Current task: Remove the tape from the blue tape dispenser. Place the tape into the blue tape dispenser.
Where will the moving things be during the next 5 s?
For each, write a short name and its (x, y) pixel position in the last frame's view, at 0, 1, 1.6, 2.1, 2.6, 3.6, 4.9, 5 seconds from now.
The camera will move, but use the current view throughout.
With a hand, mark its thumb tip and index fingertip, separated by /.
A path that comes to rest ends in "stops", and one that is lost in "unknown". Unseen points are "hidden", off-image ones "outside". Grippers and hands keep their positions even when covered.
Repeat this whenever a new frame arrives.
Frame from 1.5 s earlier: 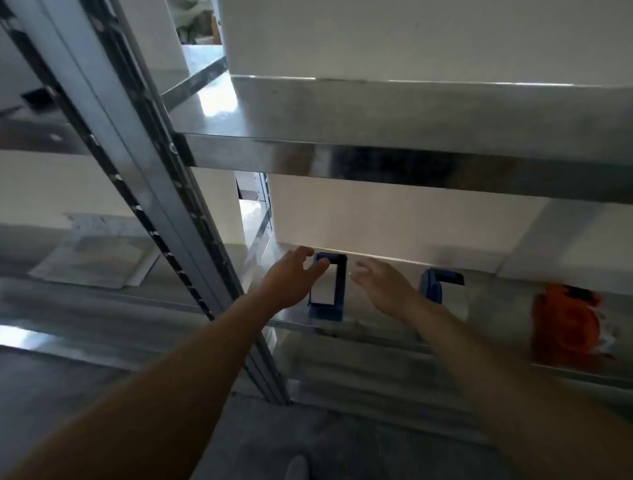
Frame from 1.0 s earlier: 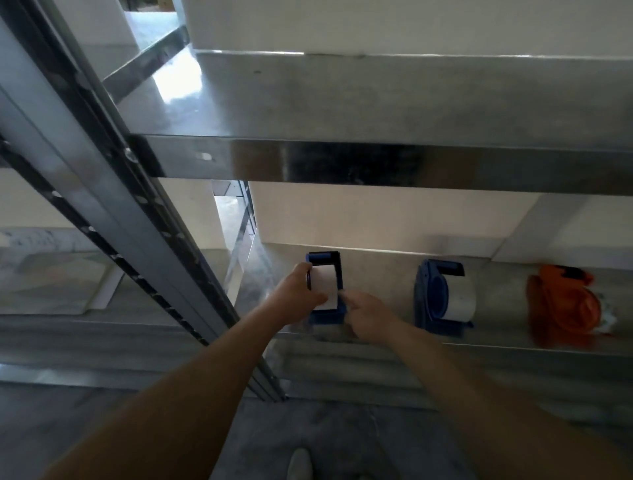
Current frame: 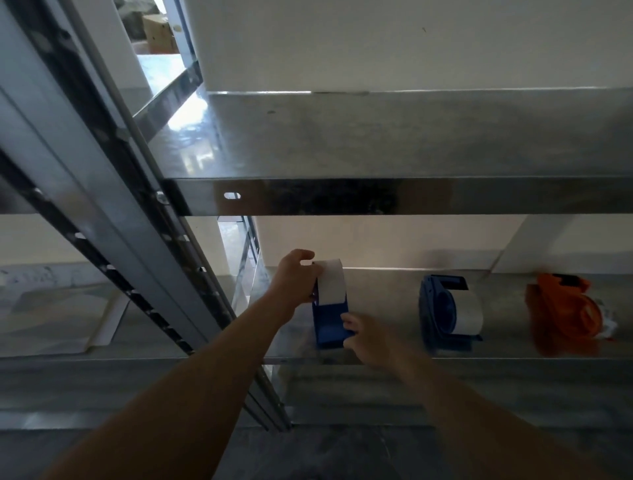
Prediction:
blue tape dispenser: (330, 315) (318, 308) (318, 311) (324, 305) stops
white tape roll: (330, 282) (363, 290) (371, 302) (372, 308) stops
left hand: (318, 268)/(314, 255) (313, 270)/(306, 247) (316, 262)/(303, 251) (322, 237)/(305, 232) (411, 230)/(384, 214) outside outside outside
right hand: (344, 342)/(342, 312) (361, 292)/(361, 297) (357, 312)/(362, 315) (364, 254)/(365, 253) (454, 242)/(442, 232) outside outside outside

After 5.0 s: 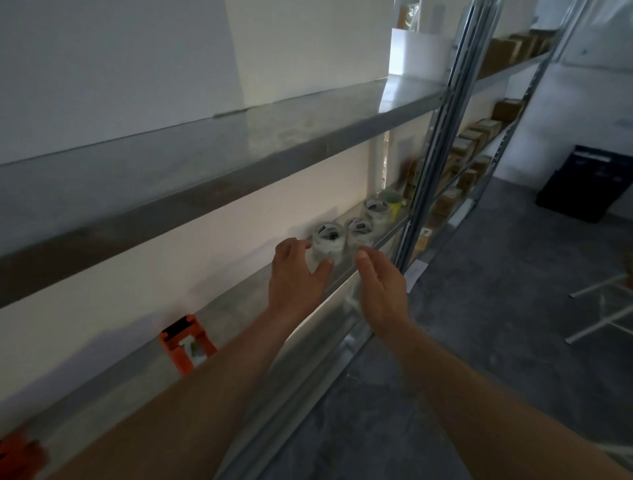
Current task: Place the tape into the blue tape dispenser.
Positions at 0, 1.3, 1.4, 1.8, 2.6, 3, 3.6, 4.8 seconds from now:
clear tape roll with printed core: (328, 239) (328, 239) (328, 239) (314, 254) (267, 241) (208, 292) outside hidden
left hand: (328, 259)/(310, 244) (325, 213)/(306, 208) (323, 215)/(304, 209) (310, 221)/(293, 215) (263, 232)/(256, 230) (190, 284)/(203, 282) outside unknown
right hand: (361, 252)/(353, 248) (330, 239)/(320, 226) (330, 243)/(320, 231) (315, 248)/(316, 253) (278, 224)/(269, 223) (215, 289)/(200, 277) outside unknown

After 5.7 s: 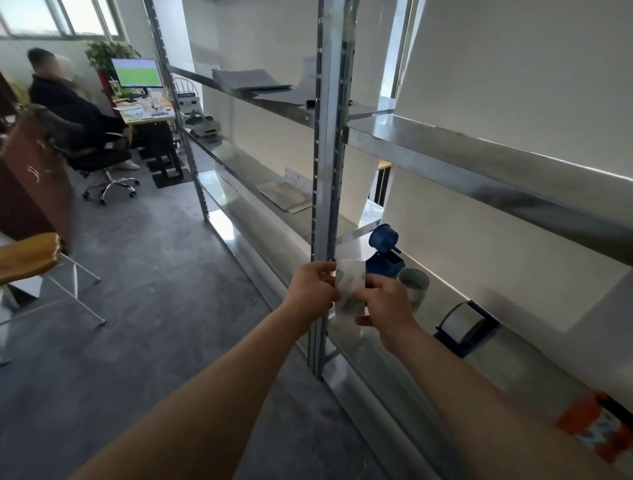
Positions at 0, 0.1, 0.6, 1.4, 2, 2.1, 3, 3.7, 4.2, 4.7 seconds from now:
clear tape roll with printed core: (350, 288) (345, 280) (342, 247) (329, 234) (381, 232) (385, 231) (399, 212) (399, 217) (409, 223) (414, 227)
left hand: (339, 296)/(342, 270) (338, 287)/(336, 262) (339, 233)/(333, 227) (336, 214)/(336, 214) (382, 226)/(384, 219) (388, 219)/(387, 221) (403, 197)/(412, 196) (404, 205)/(410, 206) (406, 219)/(413, 216) (410, 225)/(422, 217)
right hand: (354, 295)/(347, 285) (348, 285)/(342, 275) (351, 227)/(346, 236) (341, 222)/(334, 232) (393, 230)/(380, 228) (399, 229)/(384, 226) (402, 205)/(399, 205) (418, 198)/(405, 214) (419, 210)/(409, 221) (424, 216)/(415, 222)

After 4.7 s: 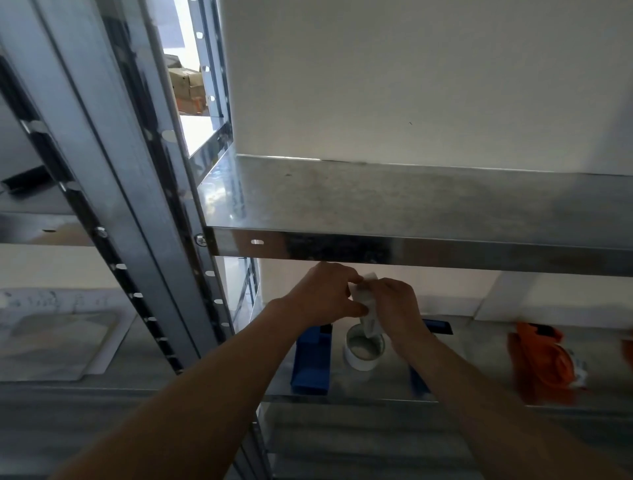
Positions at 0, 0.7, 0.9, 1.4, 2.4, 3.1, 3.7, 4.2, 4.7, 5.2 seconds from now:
clear tape roll with printed core: (368, 304) (355, 294) (351, 293) (347, 298) (330, 330) (317, 328) (315, 349) (312, 347) stops
left hand: (368, 308)/(362, 283) (352, 278)/(353, 272) (347, 273)/(346, 270) (349, 274)/(347, 275) (293, 319)/(298, 303) (304, 325)/(314, 313) (314, 376)/(312, 351) (308, 364)/(308, 337) (305, 354)/(307, 335) (303, 353)/(307, 334)
right hand: (365, 281)/(361, 295) (364, 283)/(363, 299) (356, 286)/(352, 290) (354, 274)/(355, 267) (342, 311)/(341, 314) (321, 310)/(322, 303) (324, 371)/(325, 330) (322, 367)/(327, 328) (322, 370)/(325, 336) (319, 384)/(318, 347)

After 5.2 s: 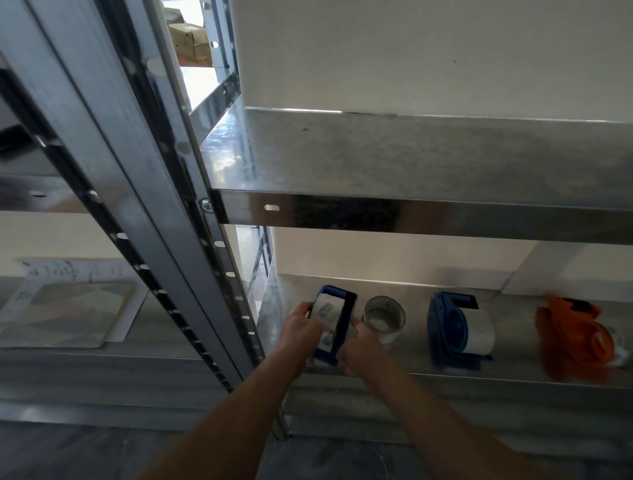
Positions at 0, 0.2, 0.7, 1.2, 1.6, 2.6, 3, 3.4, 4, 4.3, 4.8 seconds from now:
blue tape dispenser: (332, 325) (332, 324) (349, 290) (378, 301) (375, 306) (368, 313) (365, 311) (365, 311) (352, 311) (348, 308) (362, 311)
clear tape roll with printed core: (326, 320) (325, 318) (328, 295) (346, 297) (347, 293) (347, 287) (344, 285) (343, 285) (337, 284) (334, 281) (350, 287)
left hand: (320, 326)/(325, 307) (320, 326)/(325, 307) (315, 305)/(317, 281) (326, 293)/(332, 289) (319, 280)/(327, 283) (329, 284)/(339, 282) (327, 282)/(336, 279) (326, 283)/(331, 279) (324, 279)/(333, 278) (325, 277)/(333, 278) (316, 246)/(326, 249)
right hand: (337, 357)/(336, 320) (339, 352)/(336, 318) (358, 312)/(353, 305) (369, 320)/(363, 294) (356, 328)/(368, 297) (362, 301)/(358, 292) (354, 305)/(358, 296) (354, 310)/(356, 296) (359, 334)/(348, 301) (359, 334)/(347, 298) (368, 342)/(362, 314)

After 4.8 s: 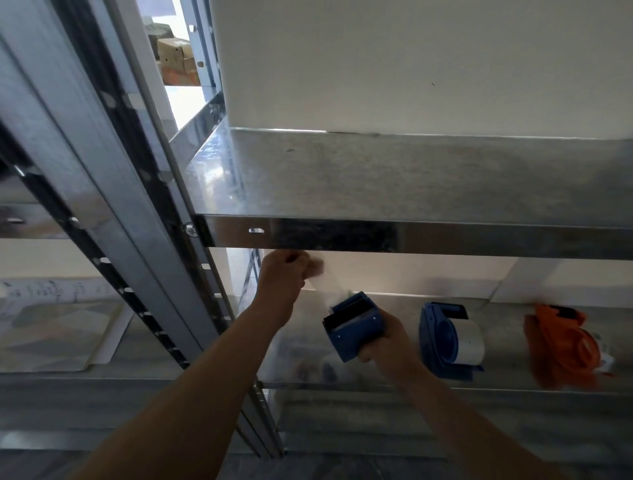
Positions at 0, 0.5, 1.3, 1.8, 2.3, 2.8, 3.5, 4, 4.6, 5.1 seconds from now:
clear tape roll with printed core: (340, 302) (335, 311) (330, 318) (328, 318) (327, 327) (325, 324) hidden hidden hidden hidden
left hand: (306, 261)/(315, 264) (299, 264)/(308, 266) (301, 265)/(310, 264) (301, 261)/(312, 261) (306, 259)/(318, 262) (318, 255)/(331, 270) (319, 252)/(335, 264) (312, 249)/(322, 258) (329, 250)/(343, 254) (322, 250)/(332, 249)
right hand: (359, 358)/(353, 329) (361, 363)/(351, 327) (358, 348)/(344, 315) (359, 347)/(345, 314) (356, 353)/(348, 323) (360, 360)/(349, 331) (351, 358)/(347, 332) (343, 359)/(338, 327) stops

